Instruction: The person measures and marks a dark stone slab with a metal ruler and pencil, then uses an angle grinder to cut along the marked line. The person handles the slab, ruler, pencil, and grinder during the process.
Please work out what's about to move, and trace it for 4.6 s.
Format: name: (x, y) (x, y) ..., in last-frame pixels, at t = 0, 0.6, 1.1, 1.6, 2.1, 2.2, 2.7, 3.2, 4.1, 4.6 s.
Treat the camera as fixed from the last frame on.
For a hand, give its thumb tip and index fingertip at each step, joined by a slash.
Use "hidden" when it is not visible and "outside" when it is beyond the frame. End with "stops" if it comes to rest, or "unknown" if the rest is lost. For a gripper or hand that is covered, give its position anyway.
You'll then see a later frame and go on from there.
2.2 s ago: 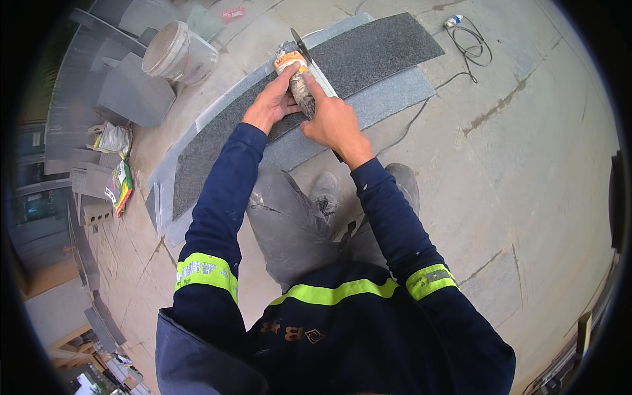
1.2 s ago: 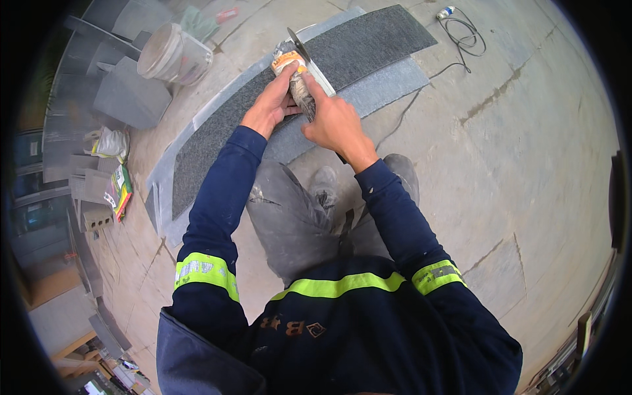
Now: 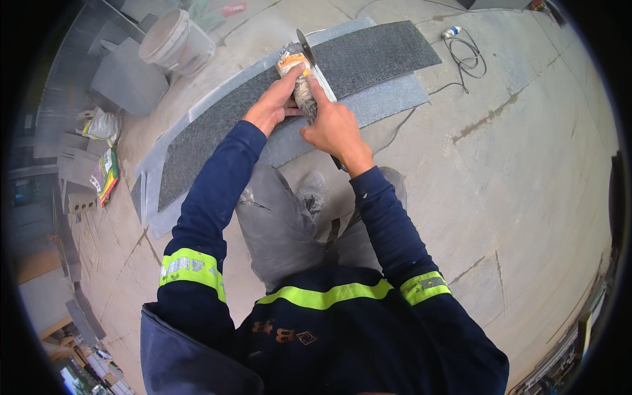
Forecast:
angle grinder with orange label: (300, 77) (303, 84) (302, 82) (308, 92) (301, 82) (300, 78) (302, 86) (302, 82) (307, 92) (300, 79)
left hand: (303, 63)/(310, 76) (306, 74)/(314, 81) (303, 69)/(310, 78) (306, 81)/(313, 91) (303, 68)/(310, 76) (301, 66)/(308, 75) (303, 77)/(310, 82) (304, 72)/(310, 80) (308, 84)/(314, 91) (299, 68)/(311, 73)
right hand: (310, 130)/(314, 79) (316, 140)/(319, 87) (312, 133)/(314, 83) (317, 151)/(321, 97) (311, 133)/(314, 83) (309, 128)/(313, 79) (314, 143)/(319, 87) (312, 138)/(318, 85) (320, 153)/(322, 99) (312, 133)/(316, 82)

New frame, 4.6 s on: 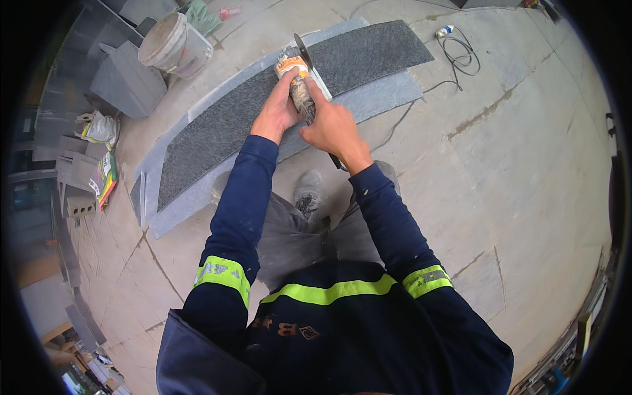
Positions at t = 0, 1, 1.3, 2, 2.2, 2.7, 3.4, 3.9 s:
angle grinder with orange label: (296, 78) (306, 95) (306, 94) (301, 90) (297, 82) (304, 91) (303, 91) (308, 98)
left hand: (295, 67)/(308, 73) (301, 85)/(310, 91) (303, 86)/(313, 92) (299, 82)/(309, 88) (295, 69)/(304, 75) (305, 82)/(314, 88) (303, 81)/(311, 85) (306, 89)/(315, 95)
right hand: (309, 130)/(312, 80) (318, 152)/(320, 99) (321, 155)/(323, 102) (315, 147)/(316, 95) (309, 132)/(311, 82) (318, 150)/(321, 99) (317, 149)/(318, 97) (322, 160)/(325, 104)

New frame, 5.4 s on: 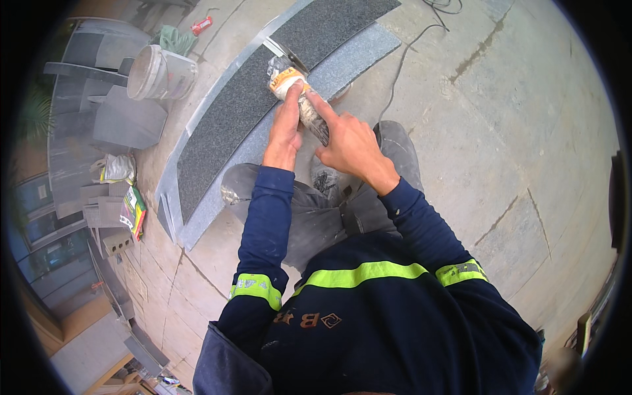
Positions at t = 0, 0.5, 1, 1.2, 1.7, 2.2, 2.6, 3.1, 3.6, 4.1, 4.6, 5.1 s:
angle grinder with orange label: (296, 92) (298, 94) (284, 79) (275, 70) (282, 77) (274, 69) (284, 77) (288, 79) (280, 73) (282, 75) (292, 85) (279, 73)
left hand: (297, 82)/(308, 87) (300, 86)/(310, 90) (285, 70)/(296, 75) (277, 59)/(288, 65) (285, 67)/(296, 69) (276, 56)/(287, 59) (286, 67)/(298, 71) (290, 69)/(301, 74) (283, 62)/(296, 67) (283, 66)/(293, 68) (293, 77)/(302, 80) (281, 63)/(290, 65)
right hand: (326, 149)/(314, 92) (329, 152)/(316, 96) (314, 132)/(302, 81) (303, 116)/(291, 68) (310, 125)/(297, 73) (299, 112)/(288, 63) (312, 126)/(299, 73) (314, 129)/(303, 75) (308, 121)/(296, 68) (308, 123)/(297, 72) (319, 138)/(309, 85) (304, 116)/(293, 68)

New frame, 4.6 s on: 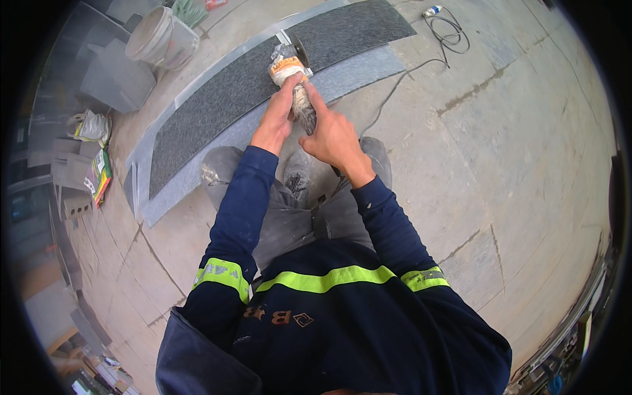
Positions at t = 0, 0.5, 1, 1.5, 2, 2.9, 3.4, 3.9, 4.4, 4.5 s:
angle grinder with orange label: (293, 82) (284, 67) (294, 84) (284, 66) (296, 86) (300, 93) (288, 75) (289, 75) (295, 85) (295, 87)
left hand: (296, 75)/(303, 80) (287, 58)/(294, 63) (298, 76)/(304, 81) (287, 58)/(294, 62) (301, 81)/(304, 85) (311, 89)/(311, 92) (299, 67)/(301, 72) (296, 67)/(302, 73) (303, 77)/(305, 81) (305, 80)/(307, 83)
right hand: (307, 139)/(311, 86) (297, 115)/(300, 66) (312, 140)/(314, 87) (298, 115)/(300, 65) (311, 146)/(314, 92) (317, 154)/(321, 99) (302, 129)/(306, 77) (304, 128)/(305, 75) (308, 141)/(312, 88) (310, 145)/(315, 91)

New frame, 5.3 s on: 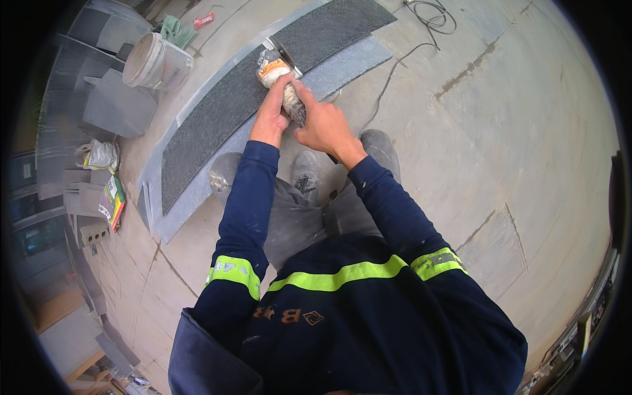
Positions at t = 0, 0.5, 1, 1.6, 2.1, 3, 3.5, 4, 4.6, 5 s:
angle grinder with orange label: (282, 81) (291, 95) (291, 93) (281, 81) (288, 89) (290, 91) (294, 97) (284, 84) (289, 92) (280, 82)
left hand: (290, 73)/(292, 76) (305, 89)/(304, 91) (304, 88)/(304, 90) (291, 73)/(295, 77) (299, 81)/(301, 83) (300, 83)/(299, 85) (308, 92)/(307, 92) (294, 77)/(297, 80) (299, 86)/(302, 89) (290, 74)/(293, 79)
right hand: (302, 131)/(299, 80) (316, 149)/(311, 97) (314, 149)/(312, 97) (302, 130)/(300, 80) (310, 140)/(307, 89) (311, 143)/(309, 92) (318, 153)/(315, 101) (306, 134)/(302, 84) (315, 147)/(307, 95) (302, 132)/(296, 82)

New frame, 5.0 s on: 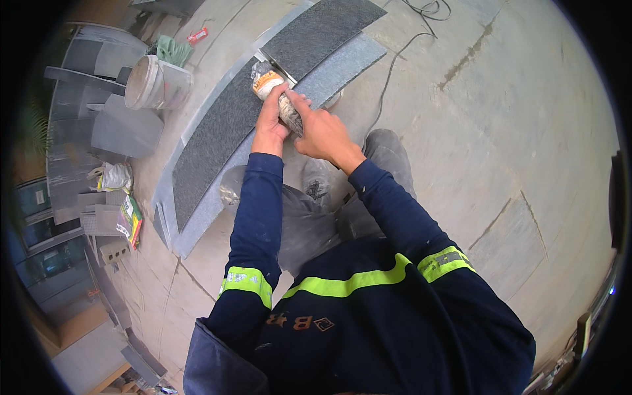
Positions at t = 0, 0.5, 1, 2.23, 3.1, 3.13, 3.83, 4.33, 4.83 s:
angle grinder with orange label: (276, 93) (287, 104) (289, 105) (283, 98) (284, 102) stops
left hand: (285, 83)/(290, 87) (297, 95)/(300, 97) (300, 97)/(302, 99) (292, 89)/(296, 92) (294, 92)/(295, 94) (295, 93)/(296, 95) (298, 93)/(300, 94) (297, 91)/(300, 93) (301, 95)/(303, 96)
right hand: (304, 141)/(291, 91) (316, 154)/(303, 105) (320, 157)/(307, 106) (311, 147)/(299, 98) (312, 150)/(301, 100) (313, 152)/(302, 102) (318, 152)/(308, 101) (316, 149)/(306, 98) (322, 153)/(310, 102)

